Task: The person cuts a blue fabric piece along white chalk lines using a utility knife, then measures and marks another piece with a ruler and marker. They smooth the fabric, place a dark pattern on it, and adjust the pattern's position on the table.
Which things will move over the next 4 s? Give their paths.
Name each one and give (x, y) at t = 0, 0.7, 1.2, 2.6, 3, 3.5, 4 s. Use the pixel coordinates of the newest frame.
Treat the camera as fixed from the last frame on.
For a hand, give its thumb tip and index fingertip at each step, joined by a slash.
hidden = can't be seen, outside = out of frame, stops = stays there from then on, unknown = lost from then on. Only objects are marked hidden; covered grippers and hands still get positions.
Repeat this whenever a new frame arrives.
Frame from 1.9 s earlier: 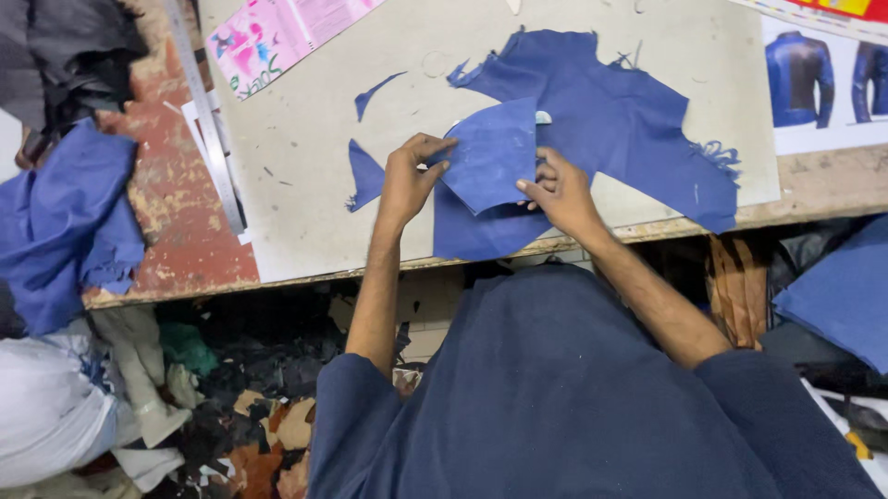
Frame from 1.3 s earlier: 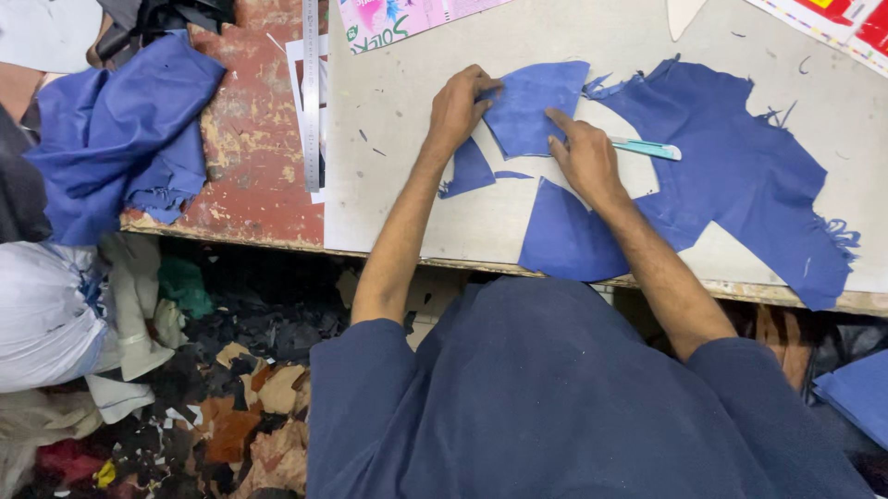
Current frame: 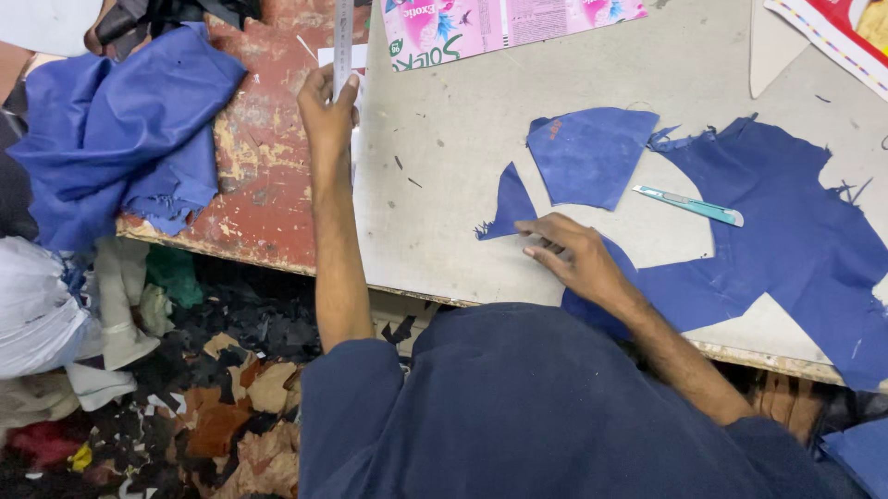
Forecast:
long steel ruler: (343, 49) (522, 138) (558, 160) (556, 167) (556, 169) stops
left hand: (355, 77)/(346, 67) (492, 99)/(473, 72) (532, 103)/(489, 34) (535, 160)/(531, 105) (537, 160)/(539, 126) (536, 158)/(541, 133) (532, 151)/(541, 128)
right hand: (528, 254)/(518, 225) (609, 271)/(604, 252) (610, 298)/(615, 271) stops

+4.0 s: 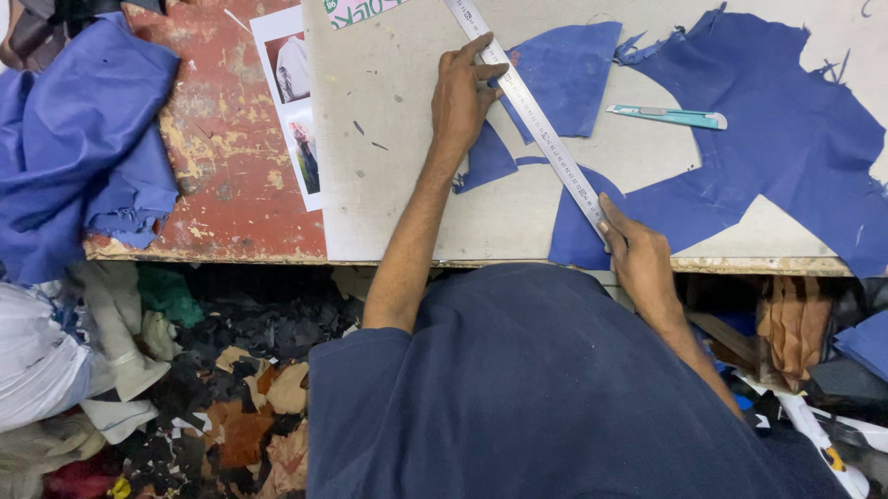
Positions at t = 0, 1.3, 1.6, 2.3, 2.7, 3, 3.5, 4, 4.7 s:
fan-shaped blue leather piece: (565, 78) (565, 78) (565, 78) (565, 78) (565, 78) (565, 78) (579, 74) (568, 82) (600, 63)
long steel ruler: (527, 105) (554, 133) (564, 151) (575, 164) (551, 123) (541, 115) (501, 62) (696, 212) (710, 64)
teal utility knife: (670, 115) (584, 119) (519, 82) (516, 83) (576, 180) (585, 177) (590, 174) (815, 335) (684, 100)
left hand: (498, 93)/(503, 66) (500, 44)/(508, 48) (507, 56)/(509, 46) (512, 43)/(515, 40) (505, 35)/(509, 33) (506, 32)/(506, 28) (569, 40)/outside (568, 67)/(557, 38) (578, 67)/(572, 56)
right hand: (601, 225)/(604, 198) (584, 127)/(584, 102) (524, 94)/(512, 67) (525, 96)/(512, 71) (577, 189)/(566, 163) (587, 196)/(593, 163) (580, 194)/(605, 173) (769, 328)/(769, 322) (662, 115)/(707, 85)

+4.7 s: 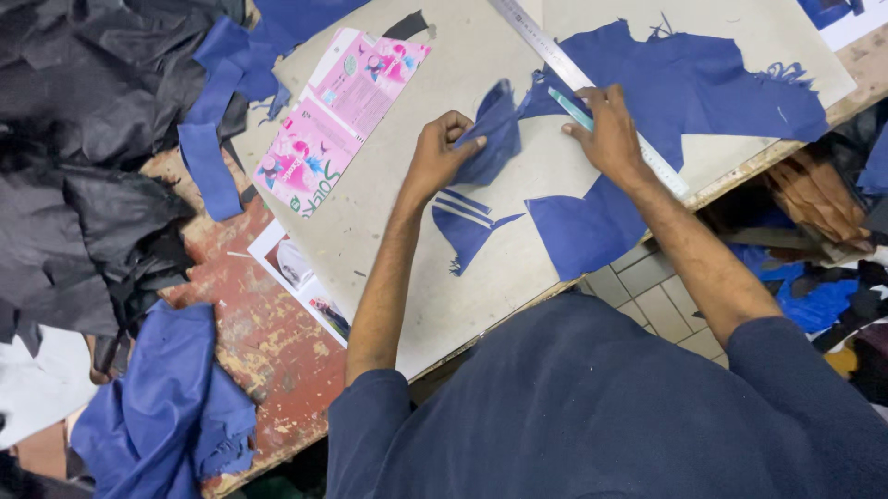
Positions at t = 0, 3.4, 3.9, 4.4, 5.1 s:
long steel ruler: (572, 76) (666, 7) outside outside outside
jagged blue leather remnant: (659, 104) (659, 104) (659, 104) (659, 104) (606, 98)
right hand: (566, 127)/(581, 89) (753, 28)/(741, 38) outside (762, 36)/(758, 16) (685, 34)/(677, 27)

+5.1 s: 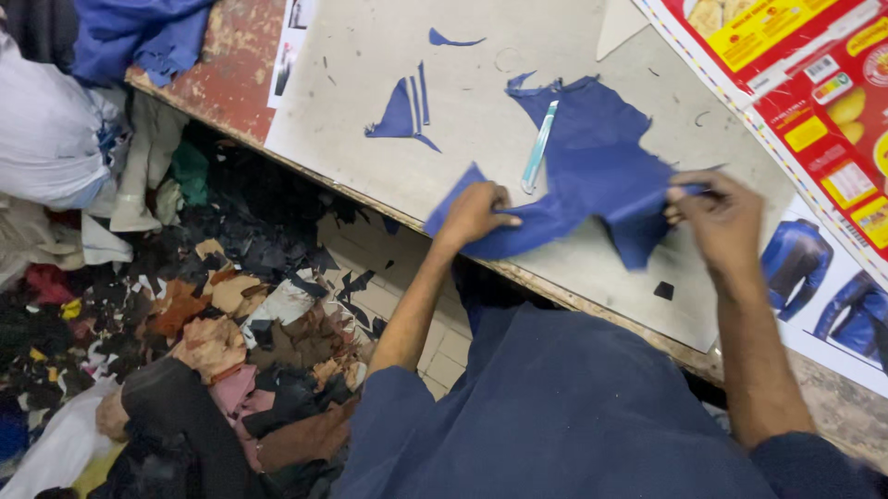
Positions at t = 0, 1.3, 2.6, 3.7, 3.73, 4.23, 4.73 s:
teal utility knife: (540, 146) (692, 208) hidden (740, 223) stops
triangular blue leather scrap: (395, 115) (412, 141) (505, 217) (505, 217) (505, 217) (505, 212) (595, 243)
bunch of thin blue leather strips: (420, 101) (420, 101) (442, 139) (676, 345) (681, 347) (638, 324) (638, 324)
red Mousline packaging sheet: (805, 97) (805, 97) outside (859, 121) (856, 121) (824, 143) (833, 153)
left hand: (522, 224)/(508, 209) (433, 132)/(427, 119) (443, 151)/(444, 142) (648, 329)/(669, 326) (653, 326)/(675, 323) (509, 227)/(495, 193) (553, 235)/(556, 232)
right hand: (677, 193)/(680, 182) (697, 243)/(701, 227) (738, 93)/(772, 46) (854, 208)/(877, 158) (865, 202)/(883, 152) (788, 205)/(828, 150) (818, 230)/(837, 183)

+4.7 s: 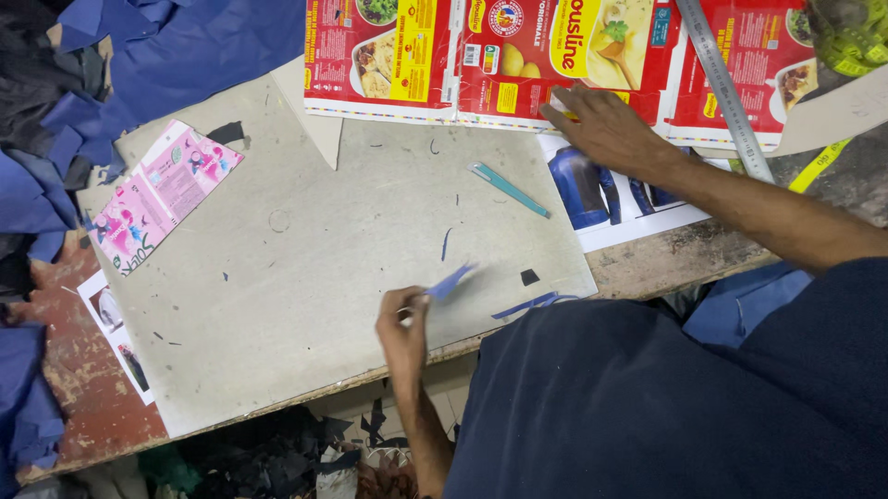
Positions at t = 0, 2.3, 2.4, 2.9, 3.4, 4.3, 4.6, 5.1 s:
teal utility knife: (511, 191) (511, 191) (511, 191) (511, 191) (486, 174) (672, 131) stops
triangular blue leather scrap: (448, 284) (594, 239) (595, 241) (508, 257) (492, 274) (500, 294) (502, 292) (509, 298)
left hand: (423, 299)/(424, 294) (575, 250)/(590, 219) (565, 248)/(586, 230) (490, 275)/(484, 255) (466, 288)/(458, 266) (489, 286)/(489, 275) (485, 295)/(484, 285) (517, 289)/(515, 280)

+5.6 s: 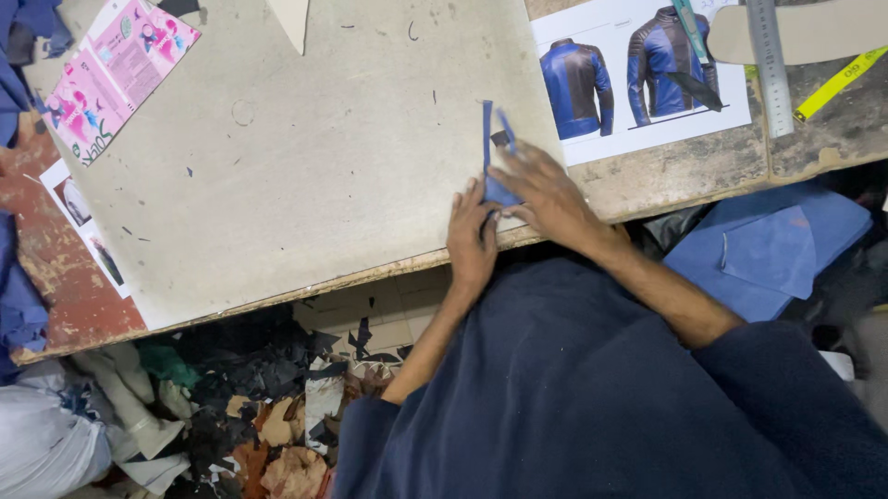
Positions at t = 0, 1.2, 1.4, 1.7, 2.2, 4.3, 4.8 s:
bunch of thin blue leather strips: (494, 143) (610, 244) hidden hidden hidden hidden hidden
left hand: (489, 211)/(495, 204) (563, 270)/(583, 253) (556, 271)/(573, 248) (532, 278)/(539, 266) (444, 292)/(452, 280) (145, 67)/(131, 51) (297, 47)/(301, 36)
right hand: (506, 211)/(494, 164) (641, 144)/(655, 104) (673, 127)/(675, 98) (671, 133)/(675, 105) (701, 135)/(697, 108) unknown

